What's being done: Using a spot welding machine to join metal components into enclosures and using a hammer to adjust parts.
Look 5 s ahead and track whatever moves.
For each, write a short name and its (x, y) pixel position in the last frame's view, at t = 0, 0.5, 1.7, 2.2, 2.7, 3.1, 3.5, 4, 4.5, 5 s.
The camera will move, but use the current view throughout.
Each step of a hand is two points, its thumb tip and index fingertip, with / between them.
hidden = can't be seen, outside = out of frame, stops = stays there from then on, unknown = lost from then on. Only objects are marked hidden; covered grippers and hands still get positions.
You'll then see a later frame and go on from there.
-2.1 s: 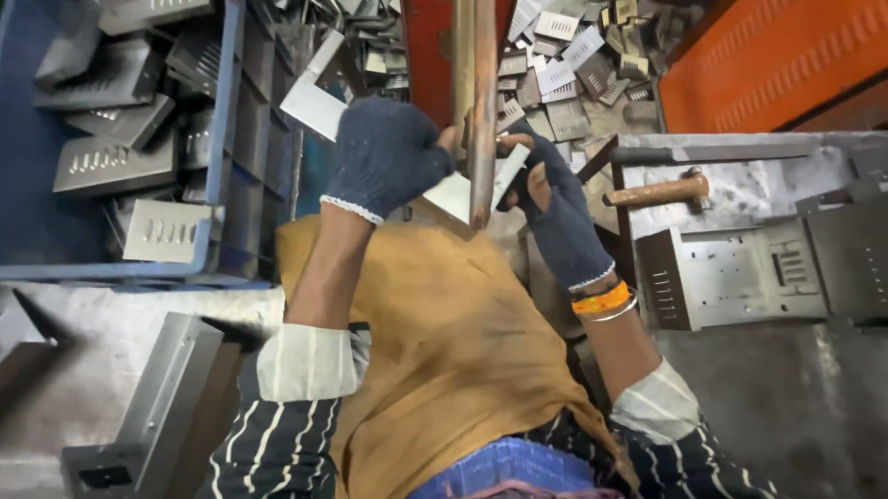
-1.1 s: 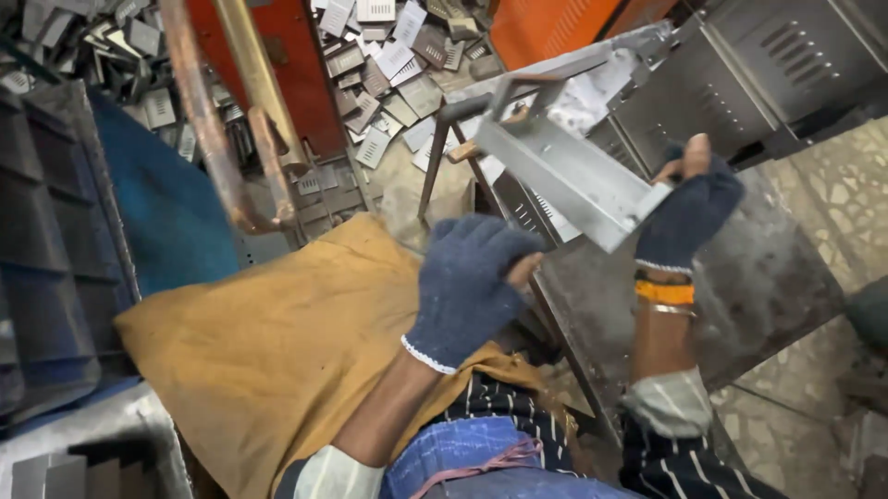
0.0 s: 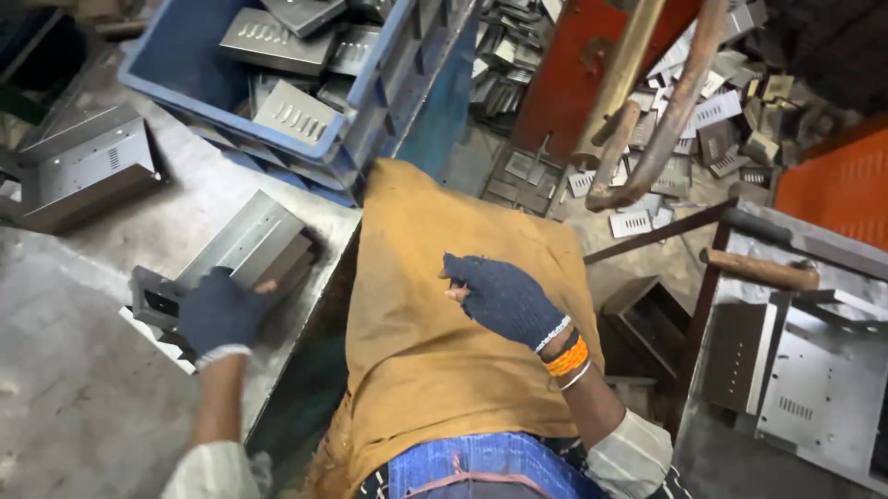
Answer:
perforated sheet metal chassis: (229, 270) (201, 257) (525, 63) (875, 151) (704, 188) (701, 209) (708, 210) (711, 177) (728, 137) (717, 144)
louvered metal end plate: (296, 118) (296, 118) (291, 26) (475, 159) (540, 204) (559, 224) (566, 228) (568, 192) (594, 144) (589, 147)
left hand: (271, 280)/(226, 273) (254, 281)/(228, 255) (253, 15)/outside (415, 100)/(453, 117) (513, 164)/(552, 196) (540, 174)/(572, 196) (557, 164)/(584, 186) (591, 248)/(556, 168) (611, 192)/(573, 119) (614, 190)/(571, 115)
right hand: (456, 293)/(445, 267) (295, 285)/(252, 231) (515, 178)/(549, 155) (843, 208)/(847, 176) (661, 251)/(679, 229) (653, 275)/(678, 248) (656, 268)/(676, 239) (662, 249)/(657, 228) (682, 205)/(673, 183) (669, 209)/(657, 199)

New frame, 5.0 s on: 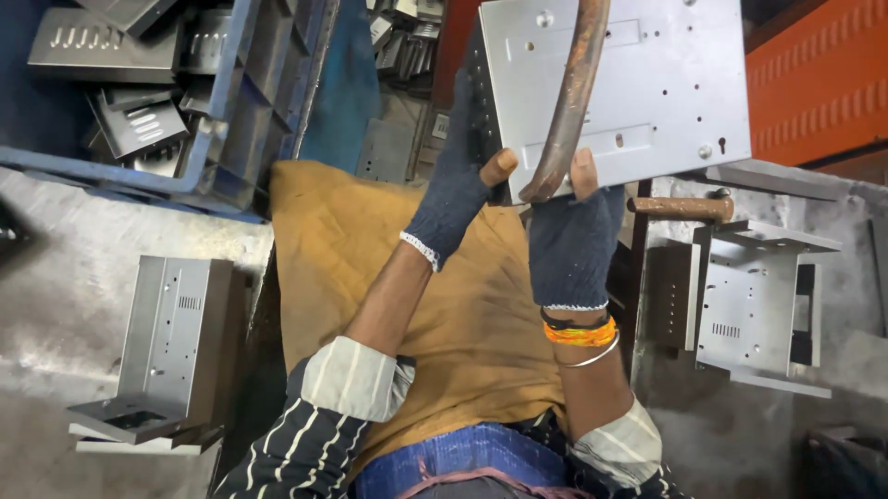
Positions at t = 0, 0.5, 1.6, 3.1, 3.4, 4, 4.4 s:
perforated sheet metal chassis: (615, 90) (630, 91) (624, 123) (606, 98) (592, 86) (517, 86) (564, 85)
louvered metal end plate: (484, 111) (489, 109) (554, 233) (580, 232) hidden hidden hidden
left hand: (520, 158)/(460, 73) (511, 167)/(465, 69) (495, 178)/(518, 151) (516, 223)/(493, 148) (476, 211)/(473, 148) (407, 195)/(405, 166) (452, 190)/(444, 152)
right hand: (584, 165)/(571, 154) (588, 163)/(611, 124) (648, 168)/(654, 141) (655, 142)/(646, 105) (645, 133)/(636, 89) (578, 123)/(575, 73) (624, 135)/(604, 102)

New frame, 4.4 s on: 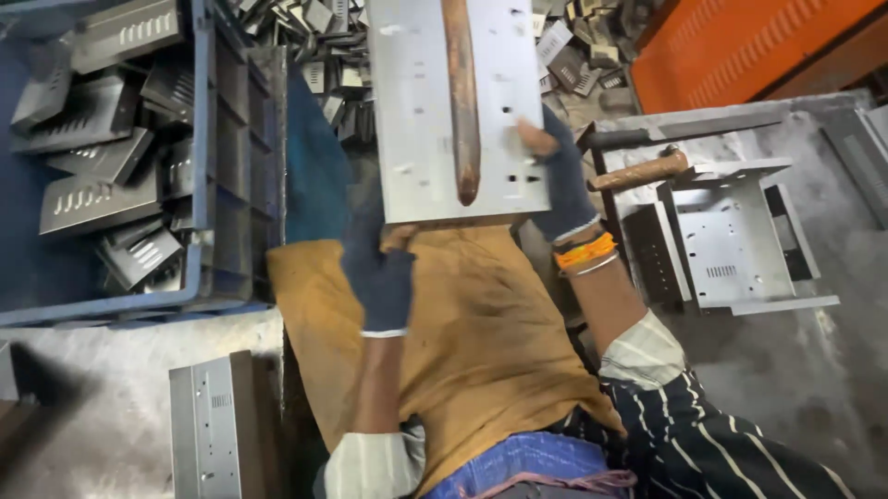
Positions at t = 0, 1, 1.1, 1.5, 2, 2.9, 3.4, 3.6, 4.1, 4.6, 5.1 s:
perforated sheet metal chassis: (458, 104) (499, 175) (493, 163) (461, 149) (493, 293) (369, 204) (346, 176) (347, 160) (356, 152) (431, 334) (806, 309)
left hand: (397, 219)/(383, 191) (458, 221)/(418, 137) (458, 222)/(421, 140) (453, 208)/(426, 129) (354, 244)/(376, 196) (434, 182)/(412, 195) (435, 190)/(415, 188) (437, 189)/(420, 186) (447, 162)/(432, 160) (461, 261)/(444, 262) (751, 331)/(743, 312)
right hand: (522, 125)/(500, 105) (498, 147)/(524, 167) (497, 147)/(527, 172) (493, 136)/(521, 164) (487, 177)/(504, 198) (466, 234)/(479, 153) (471, 224)/(479, 150) (471, 224)/(479, 147) (521, 170)/(502, 123) (503, 271)/(510, 202) (798, 230)/(767, 252)

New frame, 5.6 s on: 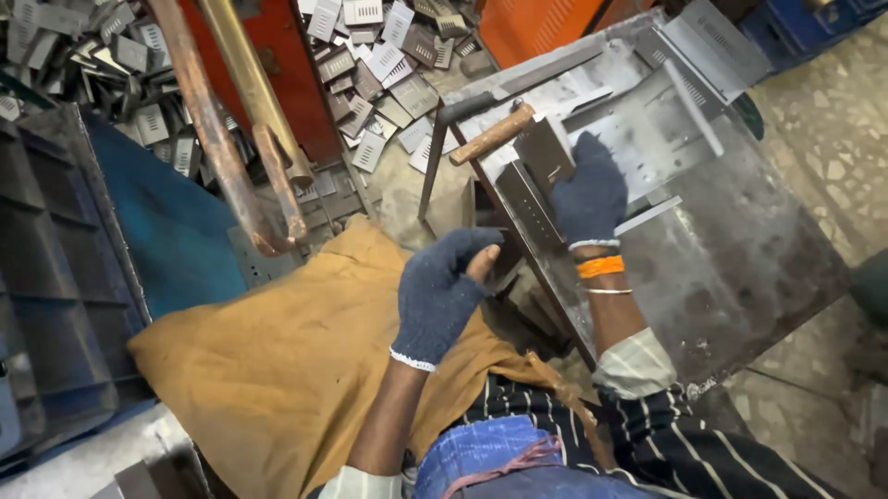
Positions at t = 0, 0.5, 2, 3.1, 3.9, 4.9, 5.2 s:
perforated sheet metal chassis: (624, 146) (504, 207) stops
louvered metal end plate: (545, 155) (520, 208) stops
perforated sheet metal chassis: outside outside (25, 432) (188, 364) (166, 360) (315, 191) (320, 221)
louvered metal end plate: outside outside outside (13, 399) outside (232, 305) (288, 307)
left hand: (495, 251)/(492, 239) (325, 270)/(329, 248) outside (26, 383)/(31, 381) outside (183, 282)/(221, 255) (231, 292)/(285, 282)
right hand: (562, 163)/(582, 139) (438, 238)/(426, 223) (172, 418)/(151, 344) (262, 384)/(259, 330) (249, 383)/(268, 338) (353, 223)/(345, 187) (346, 283)/(354, 237)

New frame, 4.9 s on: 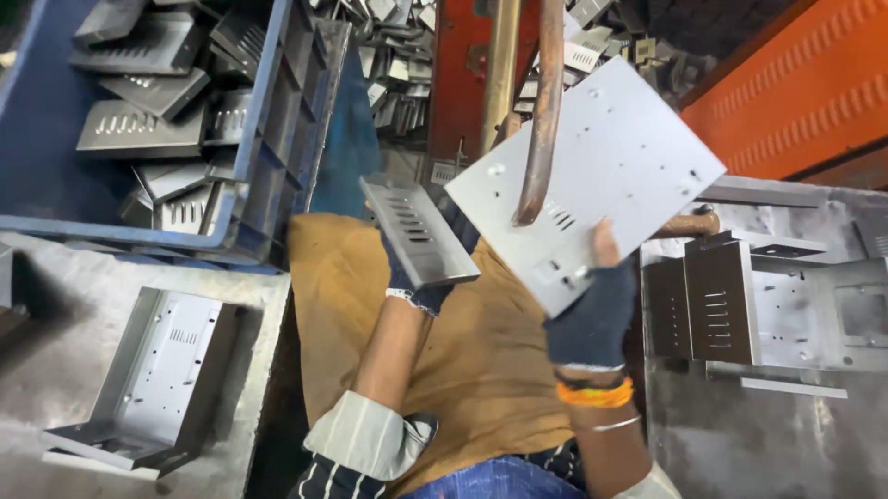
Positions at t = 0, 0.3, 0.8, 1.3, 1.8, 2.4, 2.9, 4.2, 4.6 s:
perforated sheet metal chassis: (586, 183) (564, 209) (572, 202) (574, 203) (565, 176) (561, 142) (548, 127) (567, 132) (574, 137)
louvered metal end plate: (416, 229) (454, 259) (471, 255) (469, 240) (456, 216) (453, 168) (444, 160) (457, 162) (460, 173)
left hand: (389, 187)/(431, 185) (419, 218)/(455, 236) (431, 204)/(473, 203) (439, 199)/(480, 194) (502, 267)/(439, 201) (497, 218)/(437, 166) (481, 208)/(438, 160) (490, 212)/(451, 155) (493, 214)/(451, 158)
right hand: (607, 229)/(597, 193) (553, 273)/(567, 238) (551, 264)/(567, 233) (568, 270)/(577, 247) (554, 241)/(556, 216) (556, 191)/(553, 164) (547, 176)/(544, 150) (556, 186)/(569, 151) (556, 201)/(575, 166)

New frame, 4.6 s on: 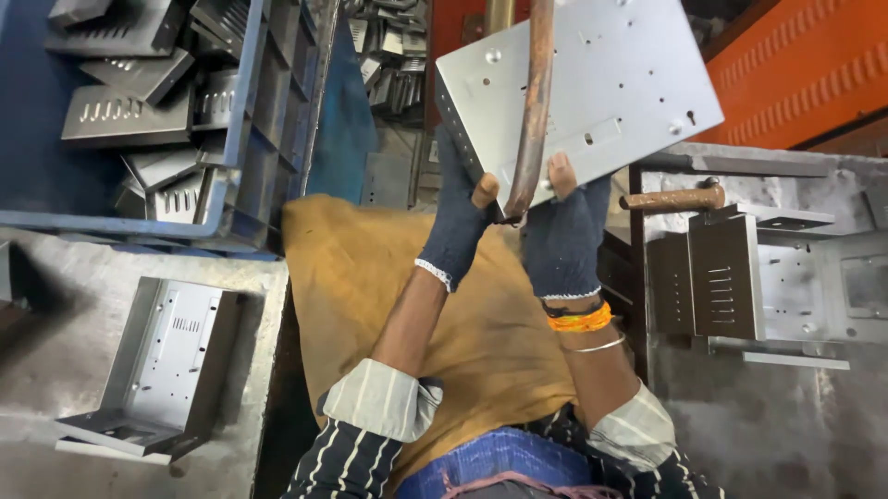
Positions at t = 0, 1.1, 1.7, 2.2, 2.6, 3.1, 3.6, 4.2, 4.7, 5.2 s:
perforated sheet metal chassis: (579, 94) (599, 118) (601, 110) (588, 88) (572, 97) (530, 95) (479, 89) (513, 184) (544, 265) (519, 271)
louvered metal end plate: (458, 139) (547, 230) (550, 228) (576, 212) (563, 218) (514, 221) (454, 217) (459, 234) (521, 322) (506, 297)
copper-colored hammer: (673, 200) (673, 200) (673, 200) (673, 200) (673, 200) (673, 200) (673, 200) (673, 200) (673, 200) (853, 208)
left hand: (493, 180)/(449, 124) (478, 181)/(500, 163) (484, 188)/(501, 169) (533, 212)/(504, 137) (529, 222)/(496, 156) (445, 215)/(435, 157) (390, 199)/(381, 174) (452, 200)/(443, 197) (528, 307)/(521, 290) (494, 261)/(499, 257)
right hand: (559, 164)/(580, 127) (620, 165)/(629, 137) (622, 163)/(635, 124) (637, 118)/(630, 84) (619, 127)/(610, 105) (577, 132)/(577, 93) (542, 131)/(539, 88) (544, 210)/(525, 198) (604, 229)/(603, 241) (650, 210)/(645, 231)

